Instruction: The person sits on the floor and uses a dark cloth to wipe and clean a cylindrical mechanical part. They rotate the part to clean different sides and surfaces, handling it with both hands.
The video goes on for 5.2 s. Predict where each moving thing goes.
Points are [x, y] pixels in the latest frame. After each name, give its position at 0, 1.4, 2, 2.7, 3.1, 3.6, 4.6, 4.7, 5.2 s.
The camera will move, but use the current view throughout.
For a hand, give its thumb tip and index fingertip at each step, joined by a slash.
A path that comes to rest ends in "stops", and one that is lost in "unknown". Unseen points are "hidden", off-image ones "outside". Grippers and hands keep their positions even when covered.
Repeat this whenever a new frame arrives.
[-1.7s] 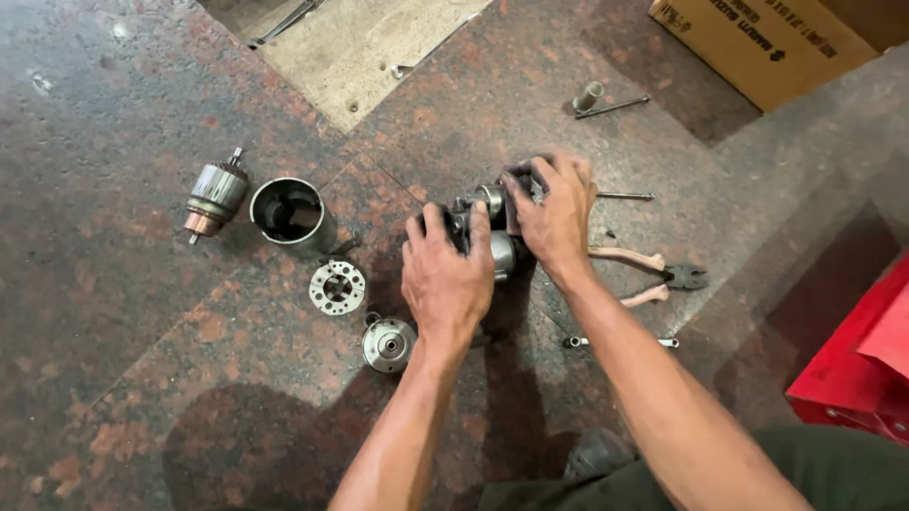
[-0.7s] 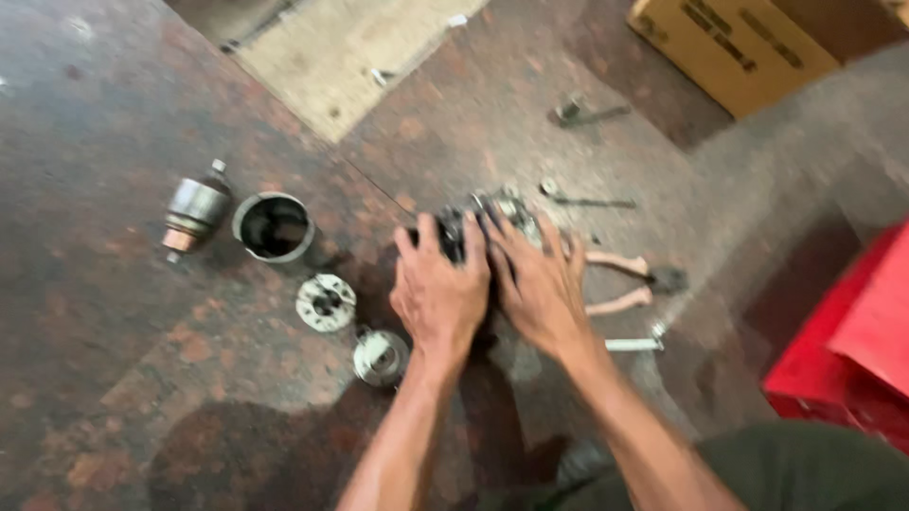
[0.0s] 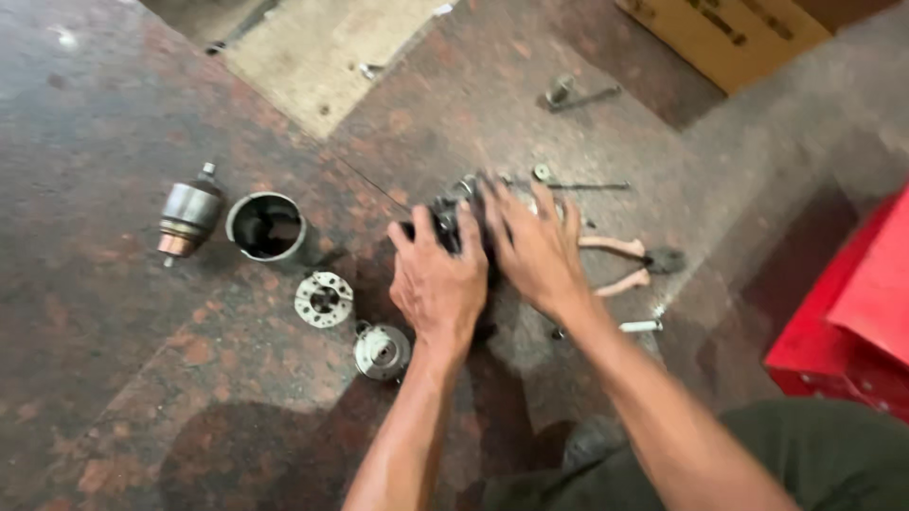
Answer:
gray metal starter motor housing: [477, 231] [489, 237] [486, 240] [488, 236] [493, 242] [488, 251] [486, 246] stops
dark folded abrasive cloth: [487, 207] [517, 213] [503, 224] [501, 197] [525, 168] [556, 226] [530, 250] [530, 236] [534, 249]
left hand: [472, 214]/[433, 214] [471, 220]/[442, 206] [470, 220]/[442, 217] [471, 222]/[437, 206] [488, 256]/[443, 209] [454, 205]/[437, 215] [453, 205]/[406, 210] stops
right hand: [493, 221]/[487, 186] [508, 217]/[509, 183] [499, 240]/[491, 201] [494, 206]/[496, 182] [522, 179]/[508, 190] [543, 239]/[541, 203] [519, 283]/[522, 237] [528, 245]/[527, 212] [529, 266]/[525, 226]

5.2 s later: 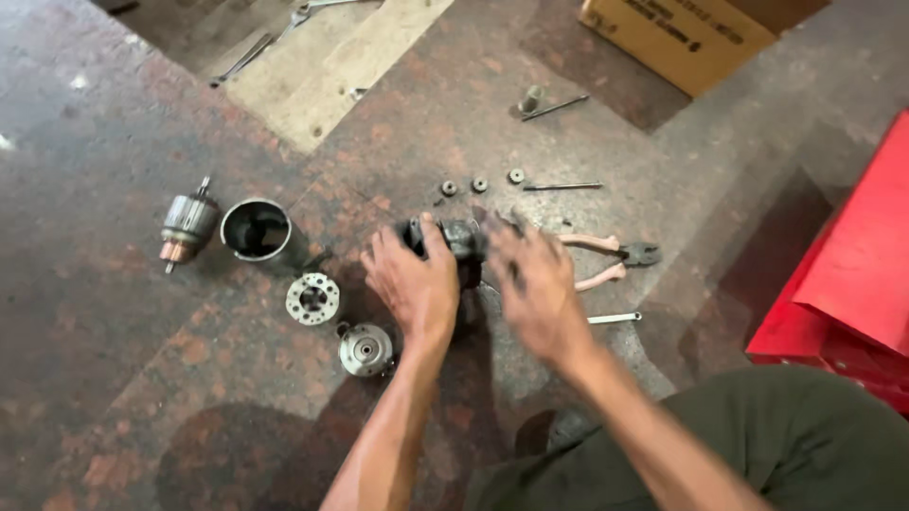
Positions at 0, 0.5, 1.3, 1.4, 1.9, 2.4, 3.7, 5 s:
dark folded abrasive cloth: [497, 244] [552, 201] [512, 226] [513, 225] [519, 213] [516, 209] [514, 208] [497, 224]
left hand: [424, 214]/[384, 219] [426, 211]/[394, 219] [438, 214]/[421, 227] [432, 213]/[420, 229] [426, 218]/[414, 230] [425, 218]/[415, 226] [421, 218]/[412, 231] [411, 206]/[399, 220]
right hand: [494, 260]/[488, 225] [574, 196]/[551, 192] [498, 217]/[501, 227] [495, 221]/[517, 224] [497, 210]/[517, 226] [497, 204]/[515, 220] [495, 209]/[513, 223] [481, 210]/[501, 206]

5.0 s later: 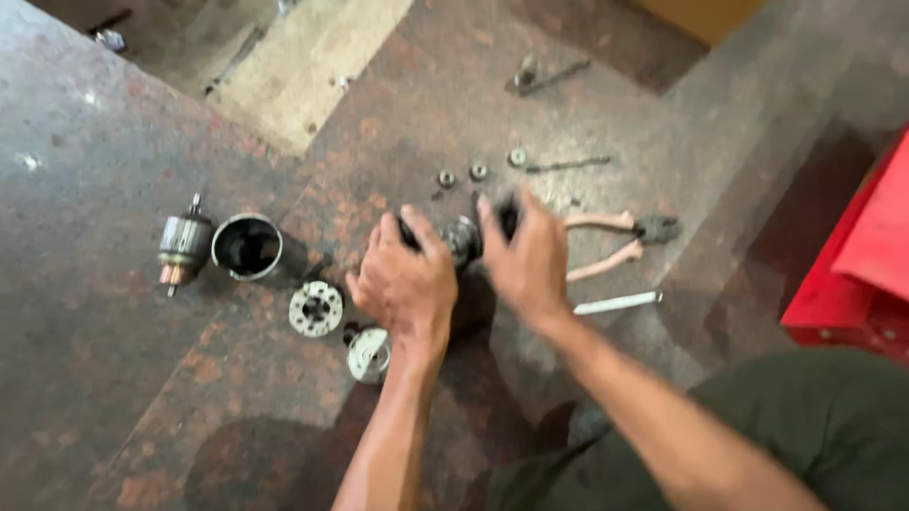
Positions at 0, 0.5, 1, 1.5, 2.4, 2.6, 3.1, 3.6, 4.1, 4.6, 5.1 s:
dark folded abrasive cloth: [503, 216] [503, 213] [501, 209] [493, 218] [511, 182] [513, 200] [516, 197] [508, 185] [507, 184] [498, 198] [469, 227]
right hand: [484, 202]/[506, 196] [486, 200]/[507, 201] [489, 200]/[511, 193] [489, 192]/[505, 199] [504, 171]/[516, 181] [493, 186]/[507, 193] [498, 188]/[519, 183] [507, 179]/[522, 190] [484, 192]/[506, 202] [505, 188]/[510, 191] [452, 231]/[444, 206]

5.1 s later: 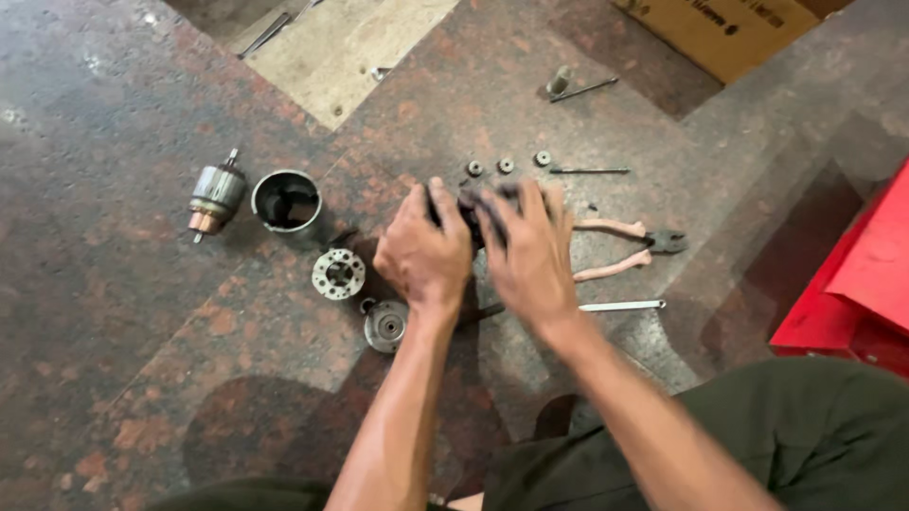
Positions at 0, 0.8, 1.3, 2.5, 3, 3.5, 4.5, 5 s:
gray metal starter motor housing: [473, 220] [471, 215] [465, 216] [464, 228] [460, 219] [454, 214] [459, 230] [467, 232]
dark folded abrasive cloth: [496, 213] [499, 209] [485, 211] [480, 212] [483, 212] [471, 208] [481, 224] [484, 239]
left hand: [433, 178]/[424, 190] [432, 176]/[431, 194] [430, 184]/[431, 204] [418, 182]/[415, 193] [420, 195]/[413, 205] [410, 183]/[405, 192] [418, 200]/[419, 207] [428, 190]/[426, 212]
right hand: [478, 215]/[474, 190] [473, 231]/[471, 202] [477, 217]/[475, 192] [456, 207]/[464, 179] [469, 244]/[470, 208] [457, 222]/[459, 182] [481, 248]/[487, 208] [457, 262]/[460, 227]

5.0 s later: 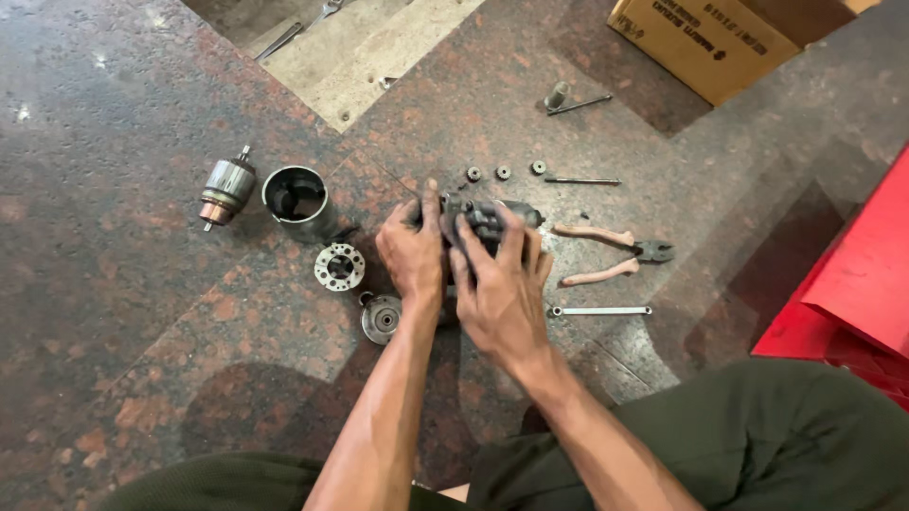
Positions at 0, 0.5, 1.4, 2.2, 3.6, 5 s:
gray metal starter motor housing: [466, 227] [461, 227] [460, 213] [483, 242] [475, 246] [473, 241]
dark folded abrasive cloth: [483, 231] [482, 232] [529, 227] [546, 217] [515, 235] [527, 233]
left hand: [432, 184]/[428, 207] [426, 185]/[423, 201] [442, 190]/[417, 198] [461, 210]/[416, 207] [507, 279]/[448, 202] [496, 284]/[446, 219]
right hand: [457, 252]/[461, 219] [452, 256]/[456, 225] [556, 219]/[527, 210] [549, 217]/[541, 212] [516, 232]/[520, 228] [501, 237]/[520, 229]

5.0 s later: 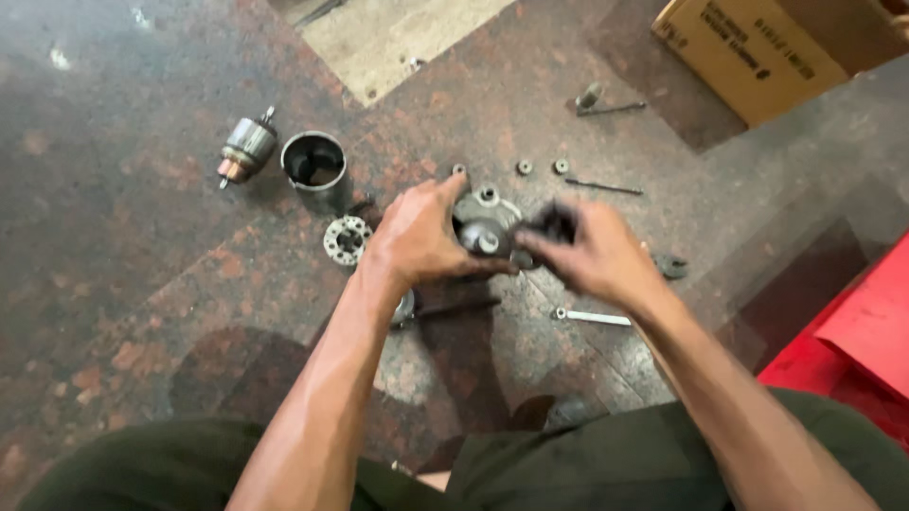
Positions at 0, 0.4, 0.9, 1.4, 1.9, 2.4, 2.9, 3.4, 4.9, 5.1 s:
dark folded abrasive cloth: [540, 231] [520, 228] [534, 257] [533, 208] [544, 209] [510, 196] [555, 193] [537, 224] [522, 224] [535, 255]
left hand: [504, 280]/[459, 210] [507, 277]/[464, 207] [514, 268]/[461, 178] [508, 272]/[457, 193] [509, 260]/[456, 190] [518, 268]/[464, 196] [518, 258]/[462, 194] [516, 263]/[465, 189] [499, 264]/[467, 187] [498, 266]/[466, 185]
right hand: [513, 233]/[533, 227] [507, 216]/[527, 211] [522, 238]/[541, 241] [520, 182]/[537, 197] [562, 226]/[561, 194] [527, 224]/[530, 165] [558, 199]/[554, 178] [558, 267]/[523, 223] [561, 262]/[511, 226] [570, 272]/[516, 239]

